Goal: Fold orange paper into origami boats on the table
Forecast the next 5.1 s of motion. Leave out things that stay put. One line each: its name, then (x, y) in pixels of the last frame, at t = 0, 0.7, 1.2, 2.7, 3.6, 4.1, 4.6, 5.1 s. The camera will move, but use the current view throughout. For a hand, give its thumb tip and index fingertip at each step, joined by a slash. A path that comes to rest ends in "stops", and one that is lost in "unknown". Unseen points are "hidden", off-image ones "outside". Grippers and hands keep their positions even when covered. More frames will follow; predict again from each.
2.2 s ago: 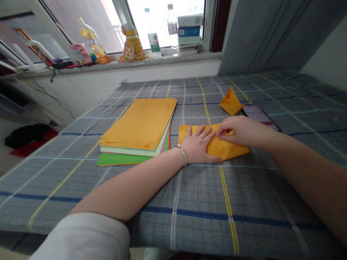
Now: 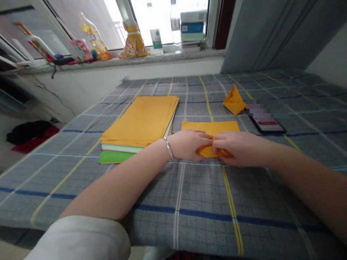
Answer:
folded orange paper sheet: (212, 138) (209, 123) (204, 122) (201, 121) (204, 123) (207, 124) (213, 122) (215, 123)
left hand: (201, 157)/(214, 146) (213, 136)/(207, 136) (207, 134)/(204, 134) (209, 134)/(208, 133) (211, 134)/(211, 133) (211, 136)/(211, 135) (195, 133)/(197, 131) (186, 130)/(186, 130)
right hand: (221, 156)/(218, 156) (215, 134)/(216, 138) (219, 134)/(219, 136) (223, 134)/(223, 136) (221, 132)/(219, 132) (222, 135)/(220, 136) (226, 134)/(222, 133) (227, 136)/(225, 135)

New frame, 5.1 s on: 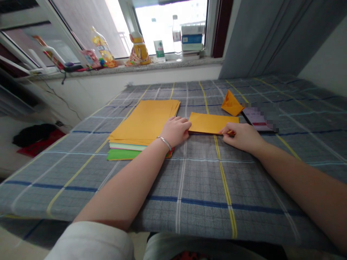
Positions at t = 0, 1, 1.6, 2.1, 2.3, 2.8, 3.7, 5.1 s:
folded orange paper sheet: (214, 124) (212, 129) (213, 128) (216, 132) (217, 132) (218, 130) (213, 135) (214, 138)
left hand: (186, 131)/(187, 130) (188, 133)/(186, 135) (189, 127)/(191, 124) (212, 140)/(212, 134) (208, 133)/(208, 135) (199, 128)/(198, 121) (192, 123)/(195, 119) (193, 124)/(197, 123)
right hand: (225, 136)/(223, 135) (223, 147)/(216, 148) (224, 140)/(219, 145) (219, 129)/(219, 132) (219, 130)/(217, 127) (229, 121)/(226, 118) (222, 126)/(221, 119) (222, 127)/(222, 126)

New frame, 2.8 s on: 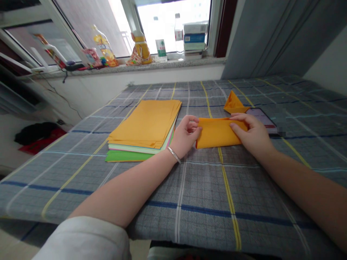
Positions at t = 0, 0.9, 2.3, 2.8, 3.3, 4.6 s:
folded orange paper sheet: (220, 132) (215, 137) (215, 140) stops
left hand: (201, 129)/(199, 123) (193, 124)/(197, 120) (194, 126)/(198, 124) (194, 131)/(198, 131) (193, 131)/(197, 134) (205, 135)/(204, 139)
right hand: (232, 123)/(229, 120) (225, 128)/(223, 121) (225, 129)/(224, 128) (223, 132)/(221, 133) stops

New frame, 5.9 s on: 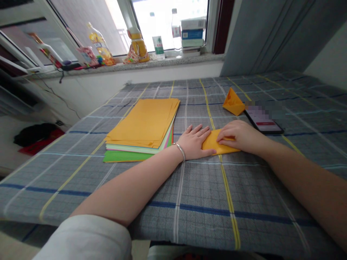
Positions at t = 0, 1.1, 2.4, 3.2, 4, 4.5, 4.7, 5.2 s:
folded orange paper sheet: (214, 142) (214, 143) (213, 143) (211, 142) (212, 130) (213, 129) (213, 129) (212, 126)
left hand: (217, 152)/(211, 131) (216, 149)/(208, 130) (196, 159)/(199, 132) (210, 161)/(212, 140) (214, 137)/(209, 136) (212, 134)/(210, 135) (211, 133)/(209, 134) (205, 128)/(204, 131)
right hand: (219, 141)/(218, 143) (212, 154)/(208, 136) (235, 154)/(223, 133) (213, 151)/(211, 150) (216, 136)/(215, 138) (219, 135)/(216, 136) (222, 133)/(218, 134) (231, 130)/(225, 129)

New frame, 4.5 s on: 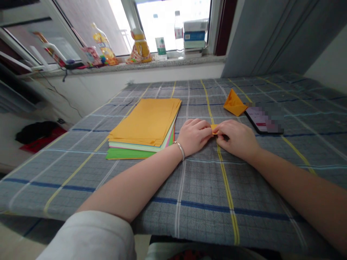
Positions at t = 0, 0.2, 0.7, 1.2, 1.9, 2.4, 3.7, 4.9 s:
folded orange paper sheet: (214, 129) (214, 129) (213, 125) (212, 124) (214, 130) (213, 129) (211, 127) (206, 128)
left hand: (213, 134)/(211, 134) (212, 132)/(210, 134) (206, 127)/(205, 131) (204, 125)/(202, 130) (209, 134)/(207, 136) (207, 135)/(206, 136) (194, 132)/(195, 131) (199, 135)/(198, 135)
right hand: (220, 134)/(217, 135) (223, 132)/(219, 133) (232, 130)/(226, 129) (235, 128)/(234, 122) (217, 136)/(213, 135) (216, 138)/(217, 140) (225, 133)/(225, 136) (229, 134)/(225, 134)

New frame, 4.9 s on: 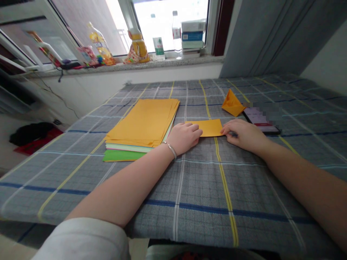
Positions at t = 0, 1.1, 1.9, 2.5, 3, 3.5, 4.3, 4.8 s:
folded orange paper sheet: (205, 129) (205, 125) (217, 140) (219, 134) (210, 128) (207, 128) (211, 135) (215, 138)
left hand: (198, 136)/(196, 136) (188, 123)/(188, 108) (201, 162)/(209, 143) (202, 140)/(206, 136) (196, 132)/(194, 110) (197, 132)/(193, 106) (203, 143)/(208, 137) (208, 157)/(215, 144)
right hand: (227, 135)/(223, 135) (222, 135)/(222, 115) (226, 132)/(225, 128) (234, 118)/(230, 119) (235, 121)/(236, 117) (223, 136)/(216, 133) (228, 151)/(227, 154) (231, 152)/(221, 151)

